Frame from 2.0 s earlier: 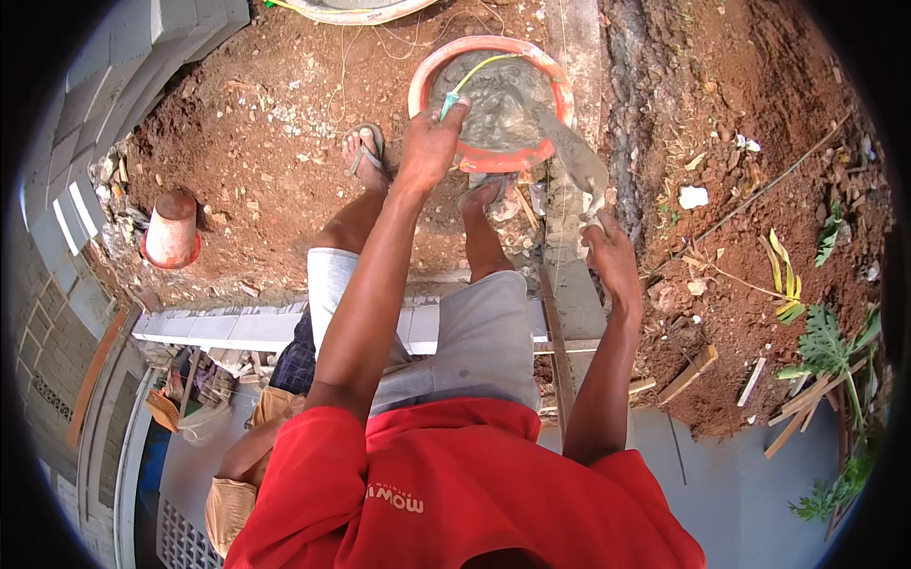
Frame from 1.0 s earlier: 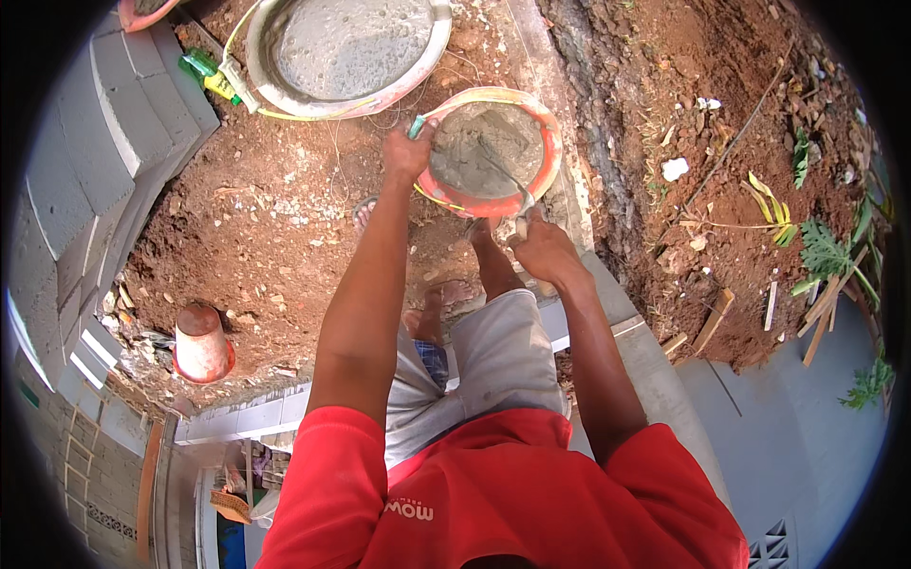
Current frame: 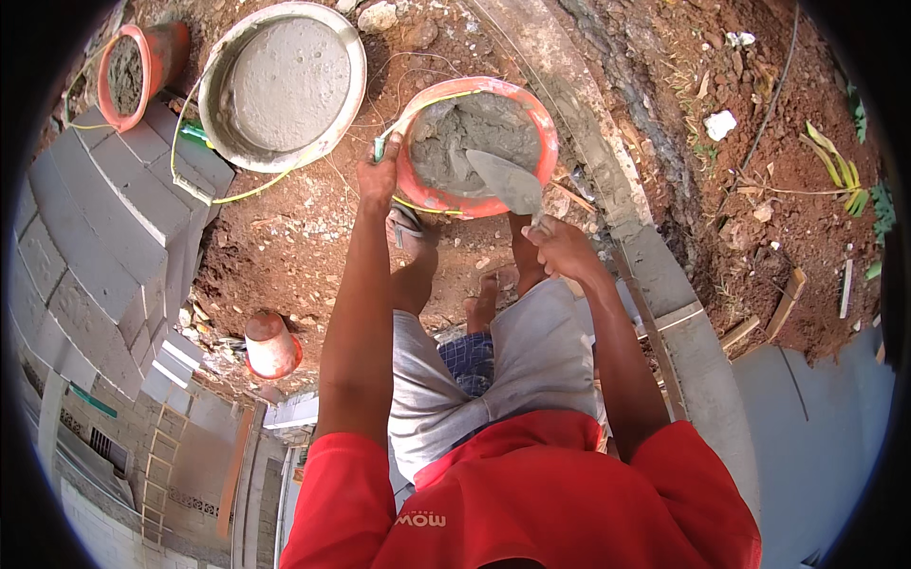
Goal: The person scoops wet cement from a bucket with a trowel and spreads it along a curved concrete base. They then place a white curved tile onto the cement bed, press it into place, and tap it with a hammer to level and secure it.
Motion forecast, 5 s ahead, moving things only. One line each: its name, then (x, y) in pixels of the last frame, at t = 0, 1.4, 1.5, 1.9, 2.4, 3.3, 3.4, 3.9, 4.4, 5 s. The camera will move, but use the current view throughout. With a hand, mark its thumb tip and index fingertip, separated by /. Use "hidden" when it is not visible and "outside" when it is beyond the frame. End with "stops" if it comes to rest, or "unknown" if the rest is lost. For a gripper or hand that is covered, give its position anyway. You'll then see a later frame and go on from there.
steel trowel with wooden handle: (518, 193) (566, 172) (595, 144) (565, 86) (567, 95) (497, 173) (520, 182) (493, 167) (533, 167) (457, 179)
left hand: (400, 135)/(392, 140) (382, 141)/(376, 141) (379, 142)/(374, 141) (367, 146)/(367, 144) (370, 153)/(367, 148) (399, 134)/(396, 147) (404, 131)/(400, 145) (409, 129)/(403, 141) (416, 125)/(411, 135) (410, 127)/(406, 141)
right hand: (529, 230)/(535, 229) (580, 217)/(577, 214) (609, 189)/(606, 176) (567, 105)/(575, 98) (572, 114)/(578, 125) (499, 221)/(514, 197) (519, 215)/(534, 187) (488, 210)/(506, 210) (537, 202)/(555, 184) (451, 199)/(457, 207)

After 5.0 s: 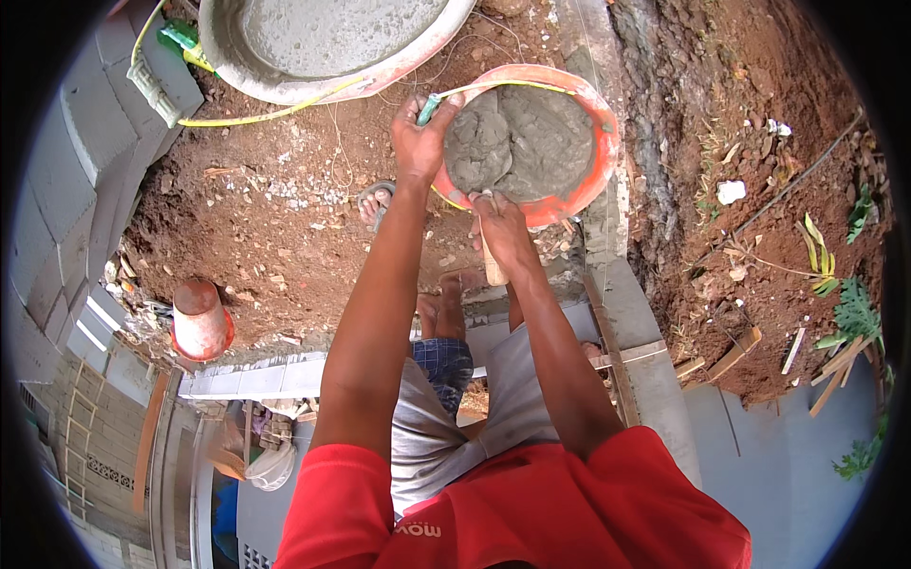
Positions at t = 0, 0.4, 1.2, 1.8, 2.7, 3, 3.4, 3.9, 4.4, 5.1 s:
steel trowel with wooden handle: (484, 174) (523, 198) (594, 73) (594, 127) (605, 201) (667, 205) (680, 197) outside (356, 53) (632, 106)
orange cement bucket with teal grip: (522, 145) (510, 143) (478, 156) (487, 157) (456, 148) (452, 141) (482, 141) (524, 145) stops
left hand: (456, 98)/(442, 112) (434, 96)/(430, 102) (391, 116)/(388, 111) (398, 113)/(394, 113) (366, 101)/(367, 101) (384, 93)/(365, 96) (420, 102)/(370, 105) (571, 306)/(552, 290) (332, 406)/(298, 391) (383, 366)/(347, 352)
right hand: (474, 195)/(473, 204) (532, 235)/(526, 237) (589, 87)/(595, 89) (592, 147)/(601, 147) (607, 221)/(612, 223) (652, 229)/(661, 226) (664, 233)/(658, 227) (484, 14)/(476, 16) (362, 83)/(373, 103) (629, 164)/(630, 144)

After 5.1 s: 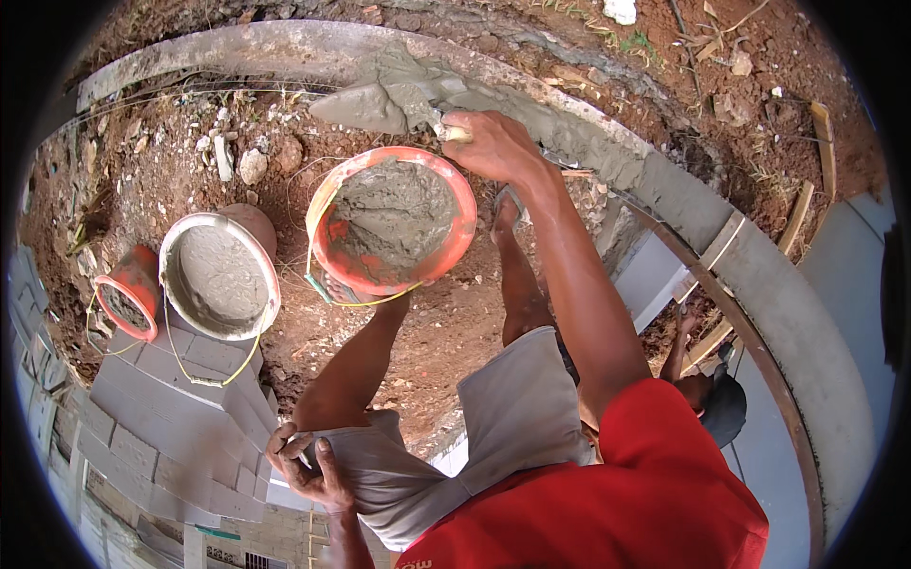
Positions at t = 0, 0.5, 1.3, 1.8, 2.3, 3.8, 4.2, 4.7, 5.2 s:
steel trowel with wooden handle: (399, 114) (634, 180) (635, 203) (579, 195) (492, 172) hidden hidden hidden (345, 473)
white lightweight concrete block: (154, 491) (154, 491) (154, 491) (154, 491) (210, 510) outside (305, 565) (303, 501) outside
left hand: (322, 441)/(314, 439) (331, 434)/(324, 436) (350, 422)/(340, 422) (308, 451)/(294, 443) (205, 502)/(229, 466) (309, 537)/(294, 498) (356, 455)/(333, 410) (352, 386)/(362, 333) (348, 508)/(272, 492)
right hand: (449, 150)/(450, 122) (634, 198)/(640, 193) (642, 210)/(656, 219) (567, 208)/(556, 192) (501, 201)/(515, 174) outside outside (363, 536)/(274, 509) (368, 516)/(305, 496)

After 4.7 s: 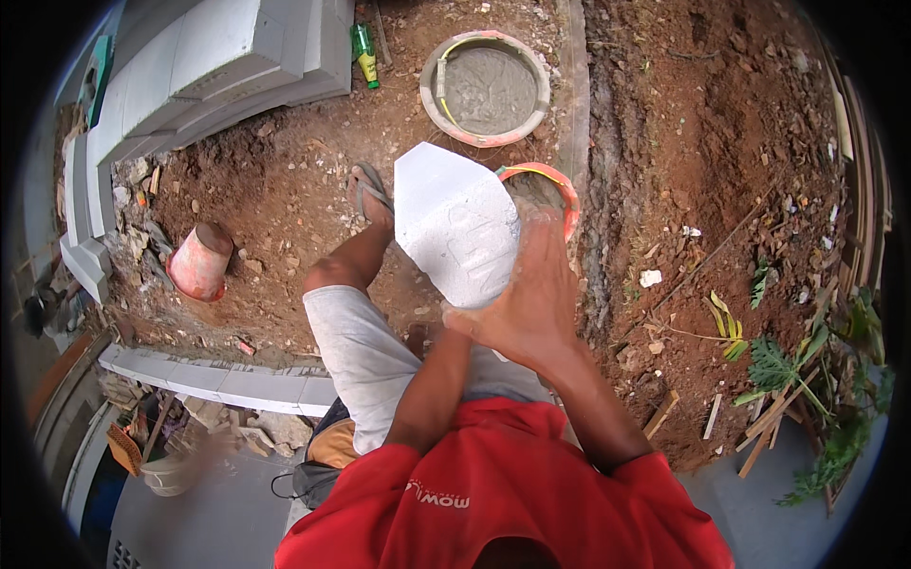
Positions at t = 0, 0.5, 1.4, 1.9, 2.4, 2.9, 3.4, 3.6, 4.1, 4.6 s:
steel trowel with wooden handle: hidden (585, 263) (545, 258) (558, 255) (572, 154) (502, 109) (500, 108) (533, 99) (593, 154) (570, 201)
white lightweight concrete block: (455, 225) (492, 226) (508, 195) (497, 186) (478, 198) (441, 184) (456, 187) (482, 173) (495, 155) (492, 153)
left hand: (471, 229)/(472, 218) (402, 277)/(429, 178) (403, 243)/(414, 137) (409, 213)/(426, 116) (407, 214)/(421, 123) (406, 216)/(425, 135) (406, 207)/(429, 116) (412, 185)/(451, 90) (427, 156)/(469, 59) (416, 162)/(455, 61)
right hand: (459, 308)/(524, 207) (426, 303)/(441, 223) (523, 295)/(542, 286) (532, 283)/(551, 273) (568, 194)/(572, 187) (513, 128)/(523, 127) (514, 140)/(515, 151) (552, 135)/(556, 147) (642, 235)/(642, 196) (568, 252)/(584, 228)

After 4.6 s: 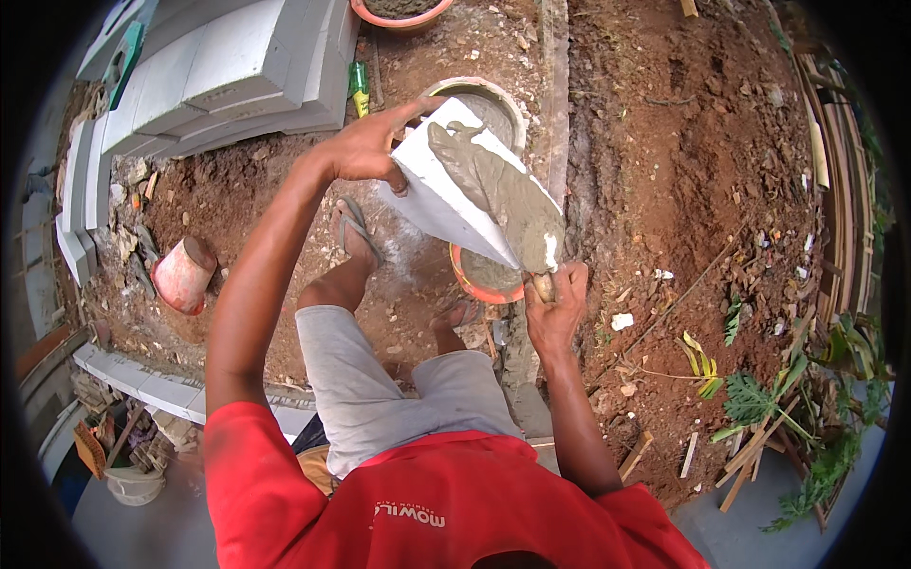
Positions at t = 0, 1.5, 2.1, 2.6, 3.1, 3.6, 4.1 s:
steel trowel with wooden handle: (532, 235) (507, 176) (488, 314) (526, 167) (443, 151) stops
white lightweight concrete block: (463, 188) (449, 215) (468, 186) (452, 229) (435, 259) (448, 250) (438, 253)
left hand: (395, 193)/(438, 103) (378, 215)/(421, 122) (395, 192)/(435, 100) (393, 234)/(418, 143) (423, 317)/(459, 240) (418, 303)/(462, 233) (413, 309)/(453, 248)
right hand: (533, 286)/(548, 263) (566, 202)/(583, 229) (508, 361)/(524, 352) (530, 196)/(547, 194) (387, 214)/(431, 203) (414, 243)/(434, 236) (412, 255)/(421, 209)

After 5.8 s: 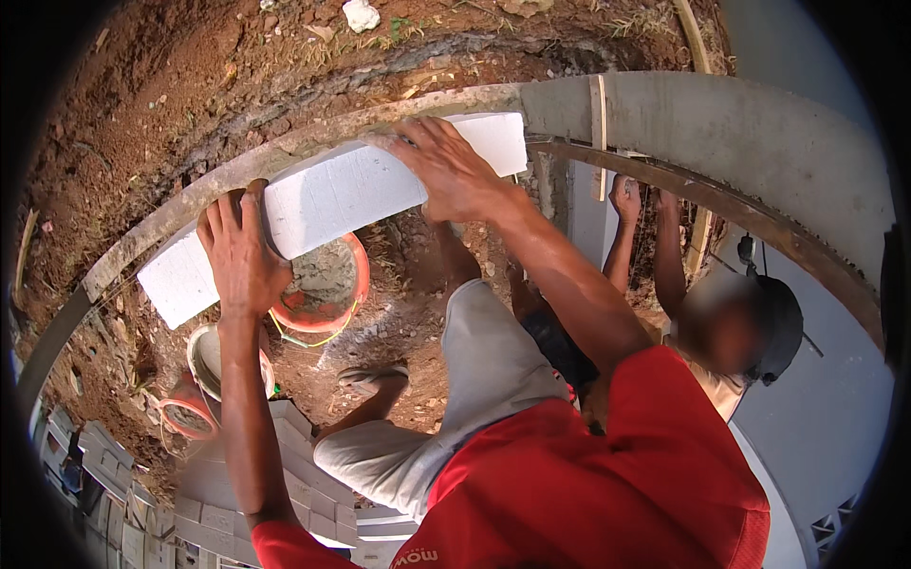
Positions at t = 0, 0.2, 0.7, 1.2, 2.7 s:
white lightweight concrete block: (335, 199) (384, 134) (435, 123) (444, 127) (437, 144)
left hand: (263, 252)/(259, 184) (318, 164)/(328, 107) (385, 142)/(392, 101) (396, 148)/(401, 110) (371, 148)/(338, 132)
right hand: (432, 197)/(374, 143) (457, 146)/(430, 96) (488, 137)/(468, 98) (495, 136)/(471, 105) (493, 146)/(486, 114)

